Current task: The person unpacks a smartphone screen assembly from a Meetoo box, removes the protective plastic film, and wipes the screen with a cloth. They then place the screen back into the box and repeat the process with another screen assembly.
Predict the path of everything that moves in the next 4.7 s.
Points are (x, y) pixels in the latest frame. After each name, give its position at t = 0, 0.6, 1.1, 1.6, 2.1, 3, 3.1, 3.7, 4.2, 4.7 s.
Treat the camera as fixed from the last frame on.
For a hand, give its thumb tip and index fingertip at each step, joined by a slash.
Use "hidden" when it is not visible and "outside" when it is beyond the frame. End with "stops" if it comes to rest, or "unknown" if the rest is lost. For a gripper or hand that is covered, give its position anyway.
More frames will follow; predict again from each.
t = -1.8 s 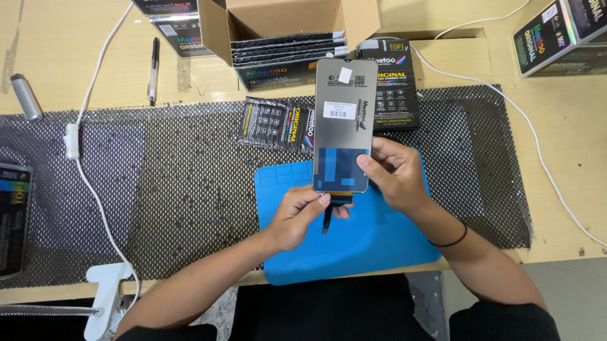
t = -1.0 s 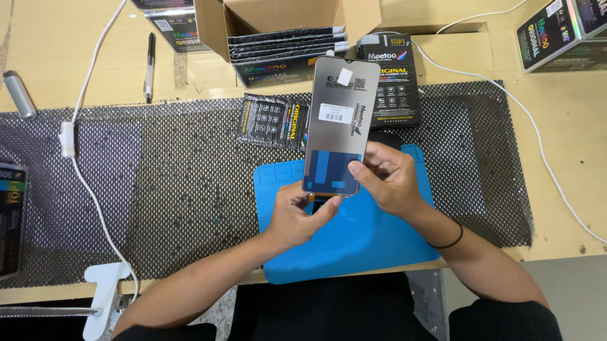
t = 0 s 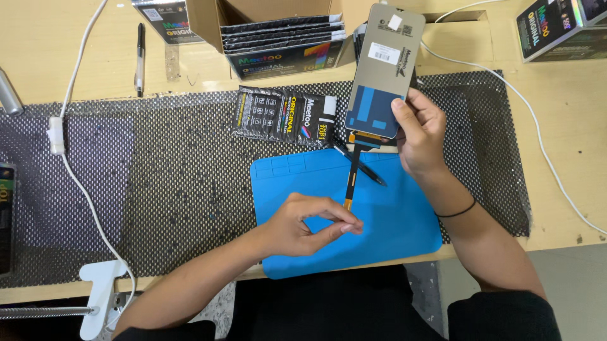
phone screen assembly with flex cable: (385, 72) (368, 82) (336, 115) (325, 130) (309, 157) (317, 208) stops
black pen: (361, 166) (361, 166) (361, 166) hidden hidden (341, 172) (355, 173) (343, 190) stops
left hand: (352, 226)/(357, 225) (353, 236)/(356, 230) (302, 168)/(292, 147) (295, 151)/(299, 145) (293, 145)/(280, 116) (295, 169)/(291, 170) (295, 170)/(292, 171) (292, 172)/(288, 174) stops
right hand: (395, 96)/(387, 86) (383, 107)/(375, 98) (356, 140)/(349, 132) (343, 157)/(335, 147) (330, 177)/(325, 171) (372, 194)/(364, 181) (367, 198)/(367, 189) (311, 195)/(328, 198) (311, 189)/(329, 198) (312, 185)/(331, 197)

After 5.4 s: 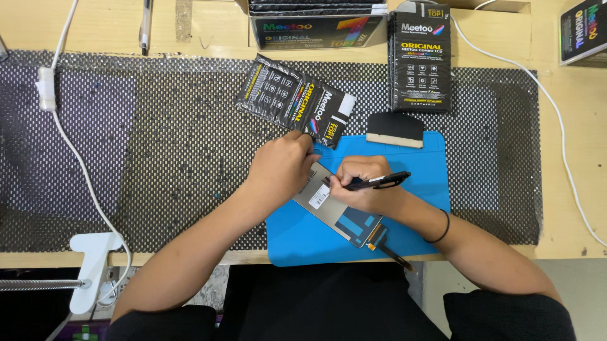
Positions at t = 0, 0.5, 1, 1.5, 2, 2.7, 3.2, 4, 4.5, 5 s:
phone screen assembly with flex cable: (332, 199) (331, 201) (333, 199) (336, 201) (331, 203) (347, 194) (340, 118) (368, 145) (367, 152) (365, 151)
black pen: (373, 182) (366, 186) (395, 146) (418, 191) stops
left hand: (309, 157)/(303, 158) (311, 157)/(304, 155) (310, 204)/(312, 160) (307, 223)/(305, 163) (308, 223)/(310, 163) (325, 194)/(329, 163) (305, 121)/(285, 98) (323, 146)/(328, 144) (315, 142)/(325, 152) (318, 141)/(323, 148)
right hand: (330, 174)/(349, 188) (332, 175)/(350, 189) (362, 145)/(378, 159) (337, 184)/(350, 174) (331, 194)/(341, 181) (349, 181)/(346, 172) (431, 138)/(404, 124) (408, 133)/(412, 133) (413, 146)/(412, 145) (409, 147)/(412, 146)

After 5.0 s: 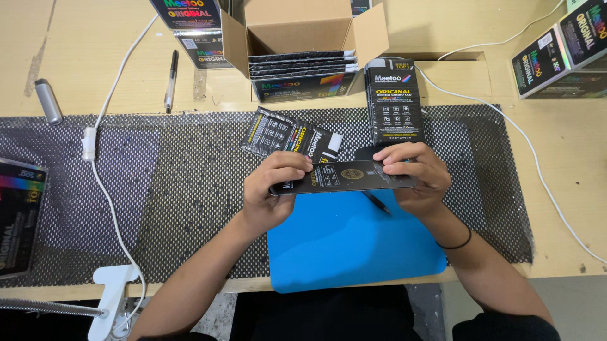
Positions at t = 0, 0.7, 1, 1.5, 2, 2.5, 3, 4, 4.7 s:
phone screen assembly with flex cable: (343, 177) (337, 194) (345, 206) (346, 208) (350, 210) (332, 173) (345, 184) (355, 177) (346, 176)
left hand: (303, 171)/(307, 175) (327, 203)/(313, 202) (339, 216)/(336, 222) (342, 217)/(340, 220) (339, 203)/(346, 194) (328, 188)/(328, 171) (337, 198)/(342, 178) (293, 166)/(312, 175) (311, 183)/(317, 189)
right hand: (381, 172)/(383, 172) (341, 182)/(345, 177) (333, 187)/(334, 182) (335, 187)/(333, 184) (330, 195)/(333, 190) (327, 206)/(328, 193) (350, 182)/(359, 145) (391, 207)/(394, 181) (359, 165)/(369, 167)

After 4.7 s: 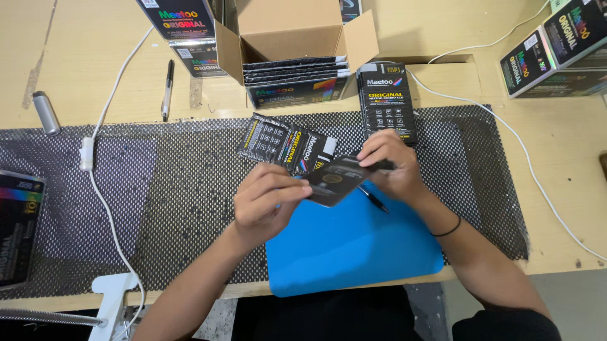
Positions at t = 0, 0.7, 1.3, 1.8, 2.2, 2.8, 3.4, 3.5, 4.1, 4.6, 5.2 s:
phone screen assembly with flex cable: (340, 178) (335, 197) (327, 145) (344, 181) (341, 180) (364, 154) (360, 157) (360, 156) (395, 111) (383, 121) (385, 118)
black Meetoo bubble pouch: (286, 146) (286, 146) (286, 146) (286, 146) (286, 146) (286, 146) (284, 158) (283, 158) (297, 170) (303, 171) (298, 171)
left hand: (306, 185)/(311, 191) (333, 209)/(334, 208) (288, 160)/(283, 157) (350, 219)/(348, 201) (349, 219)/(347, 203) (325, 195)/(325, 162) (302, 187)/(280, 144) (306, 191)/(282, 147) (319, 202)/(299, 133) (317, 190)/(298, 135) (325, 197)/(293, 134)
right hand: (353, 167)/(363, 168) (329, 185)/(331, 179) (366, 161)/(365, 126) (370, 163)/(363, 164) (361, 157)/(352, 160) (396, 131)/(397, 107) (388, 131)/(389, 108) (388, 131)/(390, 107) (434, 119)/(452, 98) (423, 121)/(438, 100) (426, 123)/(442, 103)

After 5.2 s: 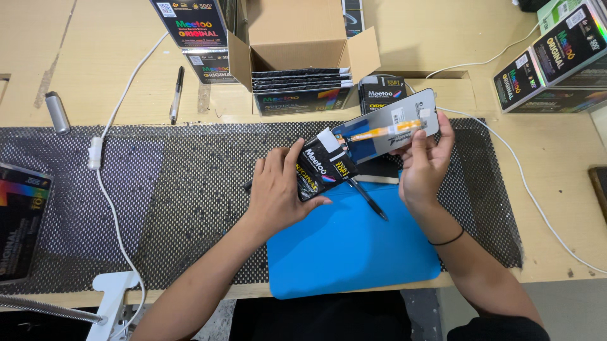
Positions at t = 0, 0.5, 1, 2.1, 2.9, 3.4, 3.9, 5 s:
black Meetoo bubble pouch: (305, 170) (309, 171) (333, 151) (415, 100) (386, 116) stops
black pen: (366, 199) (366, 199) (366, 199) (366, 199) (345, 196) hidden hidden hidden
black Meetoo bubble pouch: hidden hidden hidden hidden (296, 163) (308, 185) (309, 184) (267, 161)
left hand: (328, 200)/(299, 138) (329, 196)/(303, 139) (301, 150)/(311, 138) (301, 175)/(297, 169) (316, 184)/(269, 130) (321, 200)/(314, 153) (322, 203)/(334, 166) (347, 223)/(349, 195)
right hand: (425, 133)/(440, 114) (340, 188)/(345, 160) (373, 161)/(372, 139) (414, 121)/(434, 109) (336, 205)/(330, 185) (360, 170)/(353, 166) (347, 190)/(336, 184) (377, 147)/(377, 137)

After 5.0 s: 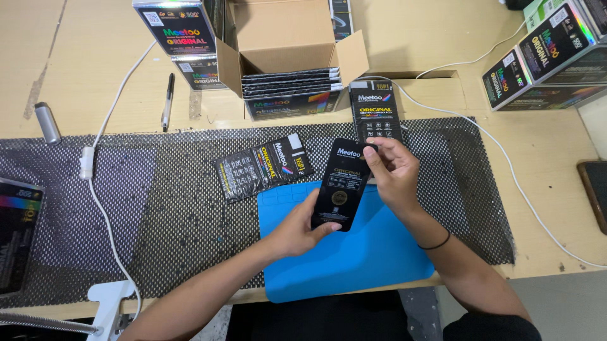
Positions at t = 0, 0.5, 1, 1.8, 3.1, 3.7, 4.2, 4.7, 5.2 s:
black phone screen assembly: (343, 185) (321, 163) (294, 142) (310, 147) (320, 155) (320, 154) (317, 152) (309, 148) (309, 148)
clear printed protective film: (343, 183) (322, 179) (350, 175) (349, 183) (345, 188) (344, 188) (343, 187) (341, 183) (345, 182)
left hand: (340, 224)/(342, 197) (331, 204)/(321, 179) (312, 191)/(289, 154) (314, 200)/(291, 151) (317, 204)/(303, 163) (318, 204)/(303, 163) (316, 200)/(301, 160) (315, 197)/(298, 156) (315, 198)/(292, 152)
right hand: (367, 149)/(367, 138) (328, 197)/(327, 198) (402, 158)/(401, 160) (396, 155)/(392, 157) (388, 159)/(384, 159) (385, 160)/(382, 161) (386, 159)/(382, 161) (384, 159)/(380, 161) (390, 152)/(385, 155)

